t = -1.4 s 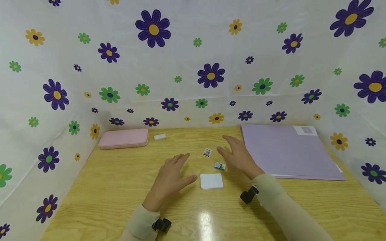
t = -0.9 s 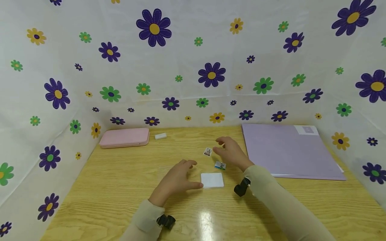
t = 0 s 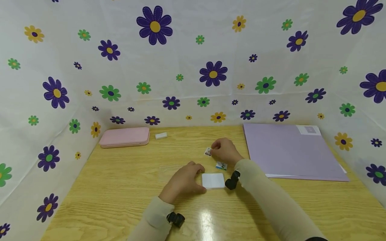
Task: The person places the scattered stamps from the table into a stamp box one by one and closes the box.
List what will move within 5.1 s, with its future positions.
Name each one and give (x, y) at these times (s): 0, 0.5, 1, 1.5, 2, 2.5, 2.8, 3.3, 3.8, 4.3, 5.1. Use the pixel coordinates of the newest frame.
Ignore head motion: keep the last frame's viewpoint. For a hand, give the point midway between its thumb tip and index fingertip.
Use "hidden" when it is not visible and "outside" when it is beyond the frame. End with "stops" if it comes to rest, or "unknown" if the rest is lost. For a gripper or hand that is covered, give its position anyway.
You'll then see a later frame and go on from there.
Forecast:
brown picture stamp: (209, 152) (208, 151) (209, 151) (209, 150) (210, 149) (211, 153) (211, 155) (209, 167) (208, 177) (207, 179) (207, 180)
right hand: (212, 149) (212, 149) (213, 149) (214, 148) (215, 147) (216, 150) (216, 153) (213, 163) (210, 171) (209, 173) (208, 174)

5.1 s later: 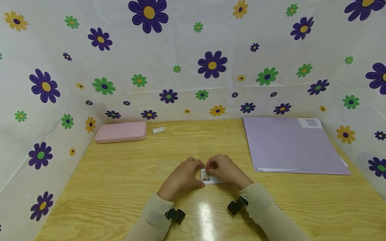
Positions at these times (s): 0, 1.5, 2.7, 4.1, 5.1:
white, blue and green stamp: (221, 161) (221, 161) (221, 160) (222, 157) (217, 169)
right hand: (207, 170) (223, 152) (224, 158) (225, 154) (220, 163)

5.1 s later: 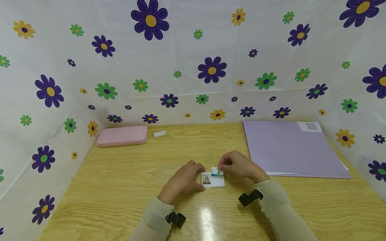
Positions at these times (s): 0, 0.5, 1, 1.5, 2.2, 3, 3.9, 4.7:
right hand: (220, 167) (218, 172) (218, 173) (218, 173) (218, 171) (207, 164) (184, 166) (178, 170)

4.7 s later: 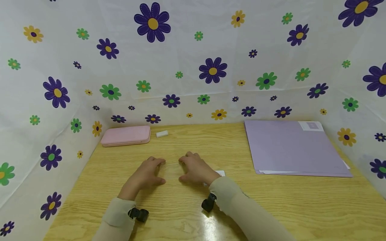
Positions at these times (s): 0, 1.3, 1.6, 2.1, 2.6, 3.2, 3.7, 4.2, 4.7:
clear plastic box lid: (172, 171) (176, 173) (180, 173) (191, 174) (203, 174) (212, 176) stops
left hand: (168, 169) (172, 172) (177, 172) (187, 173) (197, 173) (206, 174) (208, 175) stops
right hand: (180, 168) (186, 172) (190, 172) (201, 172) (211, 173) (219, 175) stops

